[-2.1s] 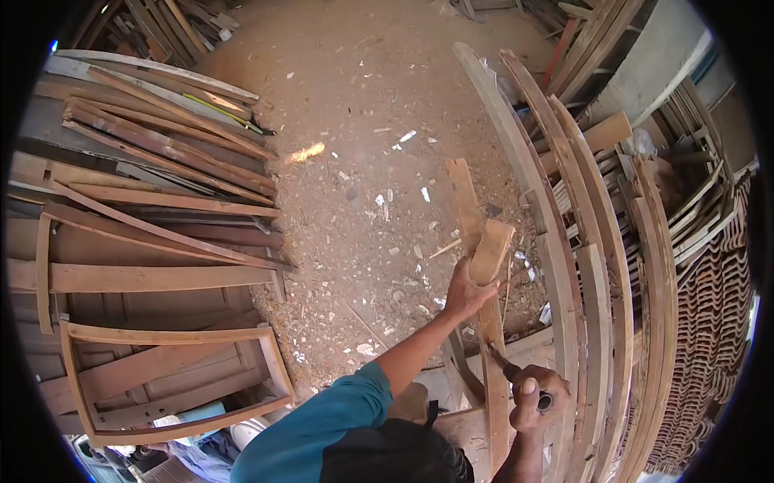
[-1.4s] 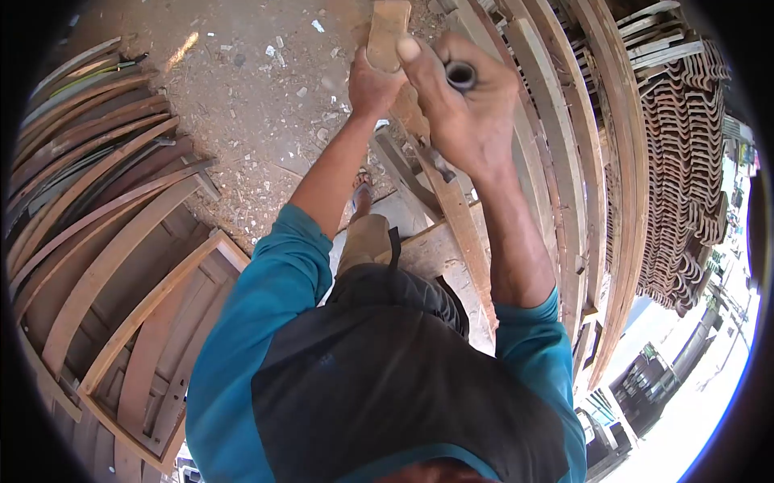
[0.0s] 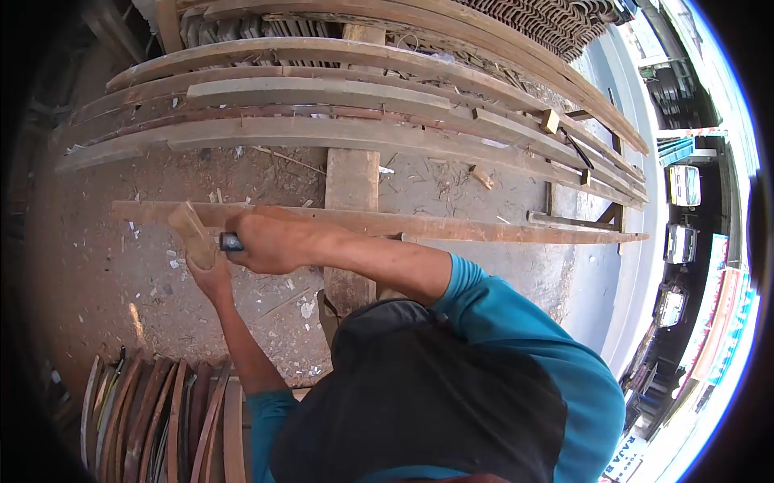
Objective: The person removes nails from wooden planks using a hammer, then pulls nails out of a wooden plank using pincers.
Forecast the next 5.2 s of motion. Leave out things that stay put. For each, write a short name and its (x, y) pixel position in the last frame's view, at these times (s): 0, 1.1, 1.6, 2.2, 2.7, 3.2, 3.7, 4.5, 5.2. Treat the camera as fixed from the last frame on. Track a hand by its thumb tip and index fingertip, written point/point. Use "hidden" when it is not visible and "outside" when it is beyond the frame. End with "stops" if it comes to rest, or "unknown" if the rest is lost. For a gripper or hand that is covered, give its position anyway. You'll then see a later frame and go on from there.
claw hammer with dark handle: (227, 242) (536, 285) (530, 306) (567, 307) (565, 306) (602, 285) (592, 253) (573, 239) (265, 304)
large wooden block: (191, 232) (345, 121) (355, 120) stops
small wooden block: (585, 176) (585, 176) (585, 176) (585, 176) (585, 177) (567, 230) (492, 241) (406, 257) (300, 286)
left hand: (219, 249)/(194, 248) (358, 117)/(334, 139) (460, 182)/(443, 175) (582, 197)/(591, 181) (577, 184)/(585, 174) (562, 233)/(558, 221) (491, 248)/(481, 234) (416, 262)/(391, 257) (305, 292)/(300, 289)
right hand: (238, 255)/(246, 246) (534, 281)/(530, 286) (527, 305)/(522, 307) (569, 302)/(563, 308) (568, 298)/(560, 303) (603, 274)/(596, 279) (615, 251)/(602, 250) (601, 208)/(584, 214) (270, 319)/(274, 314)

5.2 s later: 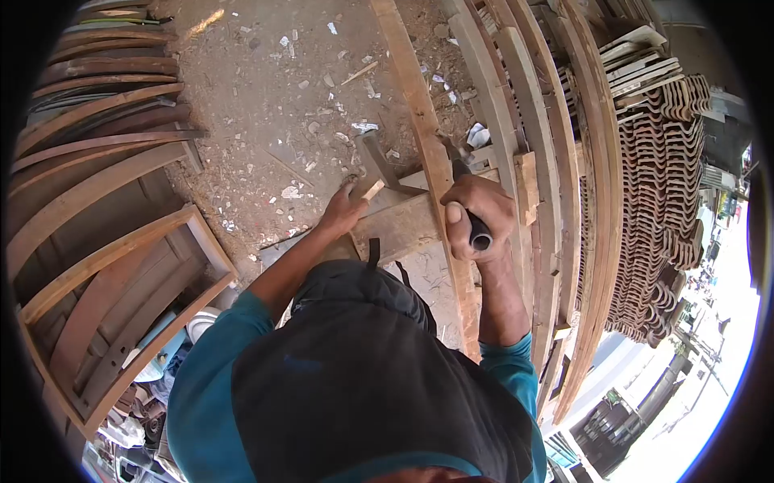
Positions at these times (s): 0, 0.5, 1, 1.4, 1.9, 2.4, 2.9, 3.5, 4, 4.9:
claw hammer with dark handle: (466, 193) (400, 135) (441, 77) (436, 43) (442, 60) (452, 52) (428, 56) (419, 56) (415, 36) (498, 110)
small wooden block: (369, 190) (425, 142) (427, 180) (426, 179) (407, 160) (423, 135) (420, 141) (423, 139) (420, 138) (423, 132)
left hand: (364, 197)/(358, 189) (418, 181)/(407, 182) (442, 162)/(437, 156) (441, 160)/(436, 158) (414, 163)/(402, 159) (424, 143)/(410, 127) (430, 144)/(418, 123) (432, 143)/(416, 123) (428, 147)/(414, 115) (425, 43)/(384, 28)
right hand: (448, 201)/(453, 204) (368, 162)/(374, 160) (483, 47)/(470, 66) outside outside/(439, 18) outside/(479, 5) outside outside outside (536, 83)/(531, 109)

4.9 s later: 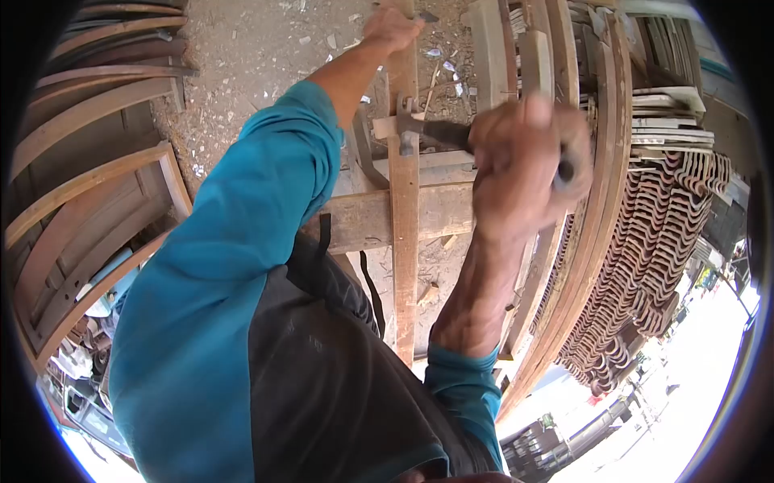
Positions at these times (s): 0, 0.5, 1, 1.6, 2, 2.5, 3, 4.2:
claw hammer with dark handle: (457, 134) (477, 288) (449, 397) (389, 433) (401, 426) (371, 408) (366, 434) (491, 363)
small wooden block: (389, 126) (389, 126) (389, 126) (402, 103) (395, 114) (400, 344) (438, 345) (475, 328)
left hand: (429, 22)/outside (398, 127)/(412, 106) (439, 280)/(447, 279) (394, 108)/(403, 77) (387, 118)/(396, 92) (390, 347)/(403, 331) (431, 348)/(440, 333) (466, 345)/(466, 327)
right hand: (533, 108)/(514, 146) (503, 309)/(489, 314) (449, 424)/(435, 426) (405, 442)/(391, 439) (410, 446)/(402, 438) (371, 432)/(371, 417) (365, 451)/(365, 439) (480, 392)/(493, 394)

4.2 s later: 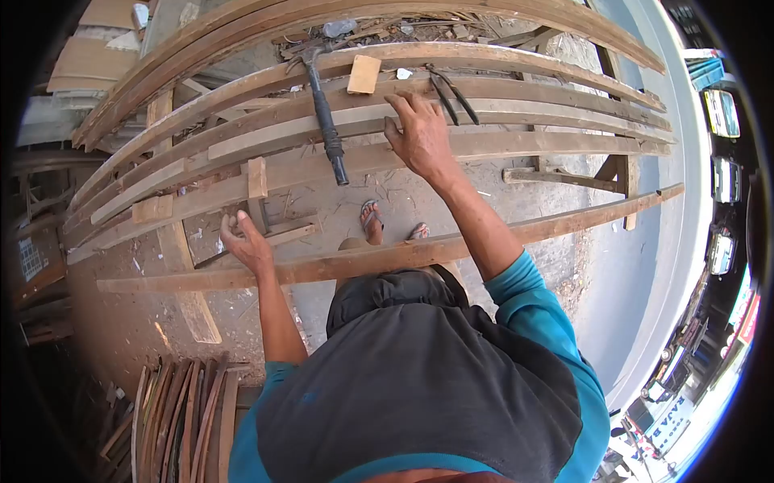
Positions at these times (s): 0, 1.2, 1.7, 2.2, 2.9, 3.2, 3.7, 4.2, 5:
metal pincers: (449, 92) (554, 285) (528, 273) (527, 274) (527, 269) (506, 258) (535, 264) (547, 267) (512, 255)
long reddish wooden plank: (399, 256) (513, 248) (516, 248) (522, 250) (501, 239) (507, 234) (514, 234) (526, 233) (524, 234)
left hand: (241, 212)/(228, 215) (441, 267)/(449, 231) (446, 267)/(452, 230) (455, 271)/(455, 233) (440, 260)/(446, 226) (447, 261)/(446, 223) (446, 260)/(447, 221) (451, 262)/(456, 231) (453, 259)/(451, 220)
right hand: (390, 124)/(385, 94) (553, 299)/(551, 284) (531, 298)/(525, 278) (535, 294)/(529, 275) (518, 288)/(510, 292) (486, 265)/(479, 268) (534, 284)/(527, 268) (551, 284)/(539, 275) (499, 262)/(492, 260)

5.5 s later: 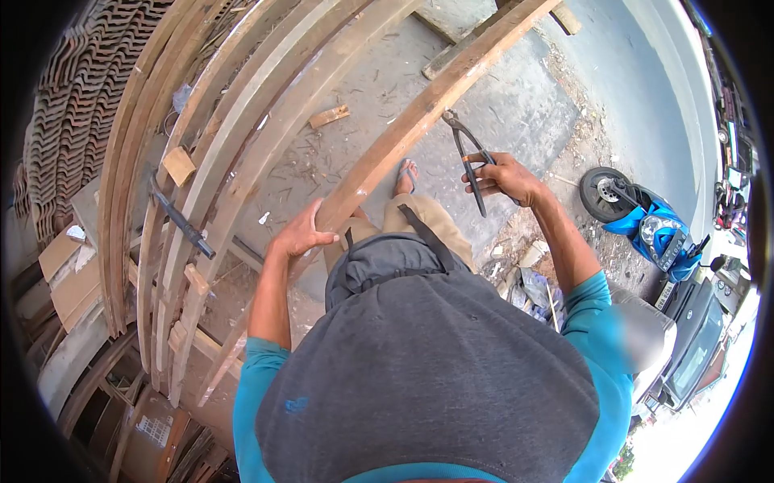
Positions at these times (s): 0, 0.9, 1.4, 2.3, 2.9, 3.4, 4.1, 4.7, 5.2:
metal pincers: (468, 152) (434, 150) (433, 183) (500, 110) (510, 109) (523, 103) (467, 111) (514, 101) (476, 103)
long reddish wooden plank: (381, 159) (369, 165) (375, 141) (423, 107) (423, 112) (419, 118) (421, 109) (424, 115) (420, 111)
left hand: (339, 242)/(331, 200) (334, 241)/(333, 206) (324, 216)/(324, 184) (398, 155)/(388, 113) (400, 160)/(389, 116) (399, 162)/(390, 118) (396, 152)/(383, 111) (404, 161)/(393, 117) (396, 159)/(384, 114)
right hand: (481, 170)/(468, 161) (420, 166)/(417, 175) (429, 202)/(423, 192) (514, 130)/(496, 120) (529, 121)/(506, 117) (535, 106)/(511, 114) (460, 125)/(453, 131) (528, 111)/(515, 112) (472, 123)/(472, 133)

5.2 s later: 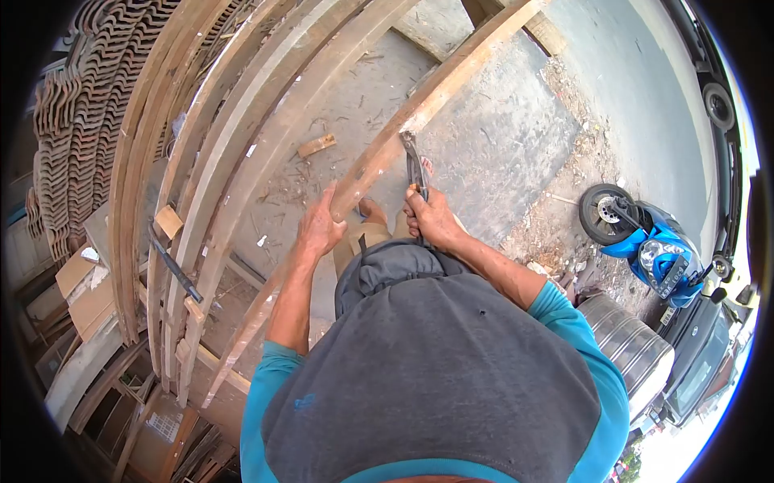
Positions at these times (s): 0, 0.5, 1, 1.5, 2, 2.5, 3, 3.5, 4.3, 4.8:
metal pincers: (415, 169) (469, 167) (494, 116) (476, 119) (470, 125) (513, 91) (514, 97) (506, 101) (464, 101) (511, 95)
long reddish wooden plank: (366, 173) (356, 174) (380, 160) (380, 159) (365, 147) (393, 114) (412, 118) (392, 146) (389, 128) (398, 125)
left hand: (343, 223)/(329, 180) (322, 234)/(316, 192) (331, 244)/(318, 199) (330, 243)/(318, 196) (326, 223)/(313, 185) (404, 140)/(384, 113) (408, 151)/(392, 110) (410, 155)/(390, 122) (395, 143)/(385, 116) (400, 143)/(382, 113)
right hand: (408, 193)/(409, 202) (473, 188)/(464, 171) (509, 124)/(491, 119) (474, 129)/(470, 143) (476, 141)/(462, 137) (526, 106)/(505, 95) (534, 105)/(513, 103) (506, 111)/(503, 122) (459, 114)/(456, 117) (525, 108)/(508, 96)

